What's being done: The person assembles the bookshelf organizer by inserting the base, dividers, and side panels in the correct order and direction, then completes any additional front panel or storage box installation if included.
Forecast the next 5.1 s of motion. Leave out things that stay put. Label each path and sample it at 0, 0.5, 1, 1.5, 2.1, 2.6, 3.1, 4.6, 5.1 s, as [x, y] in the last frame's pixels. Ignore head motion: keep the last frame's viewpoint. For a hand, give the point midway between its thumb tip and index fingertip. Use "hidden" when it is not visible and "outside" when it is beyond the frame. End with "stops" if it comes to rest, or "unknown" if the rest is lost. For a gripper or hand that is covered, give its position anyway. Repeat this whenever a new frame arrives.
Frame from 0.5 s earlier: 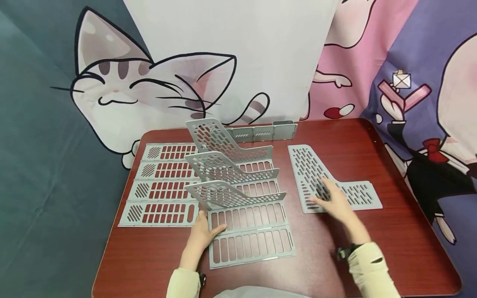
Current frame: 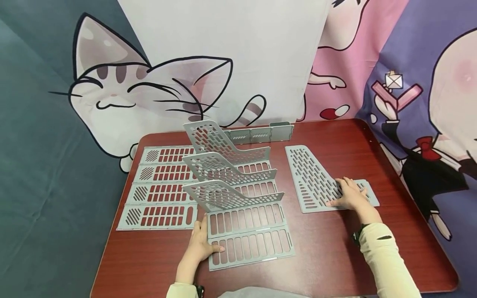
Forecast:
gray L-shaped perforated divider: [317, 182] [318, 182] [325, 189] [326, 212] [322, 210] [283, 217] hidden [227, 219] [230, 219]
left hand: [214, 232] [214, 232] [214, 232] [213, 231] [215, 240] [214, 246] [214, 246] [216, 234] [217, 244]
right hand: [333, 193] [333, 192] [342, 206] [336, 220] [337, 219] [302, 222] unknown

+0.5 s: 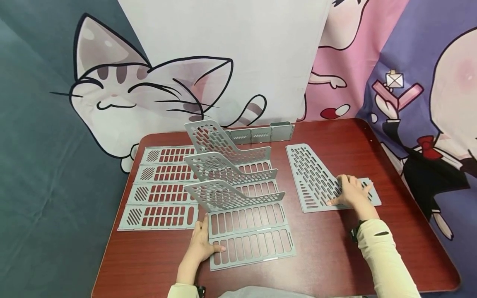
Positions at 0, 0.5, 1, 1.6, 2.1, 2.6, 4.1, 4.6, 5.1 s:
gray L-shaped perforated divider: [319, 181] [326, 189] [327, 211] [324, 210] [284, 217] hidden [228, 219] stops
gray L-shaped perforated divider: hidden [317, 182] [317, 182] [317, 182] [317, 182] [317, 182] [317, 182] [317, 182] [327, 179]
left hand: [215, 232] [215, 232] [214, 231] [216, 240] [215, 246] [215, 246] [217, 234] [218, 244] [214, 256]
right hand: [334, 192] [343, 206] [337, 220] [338, 218] [303, 222] unknown

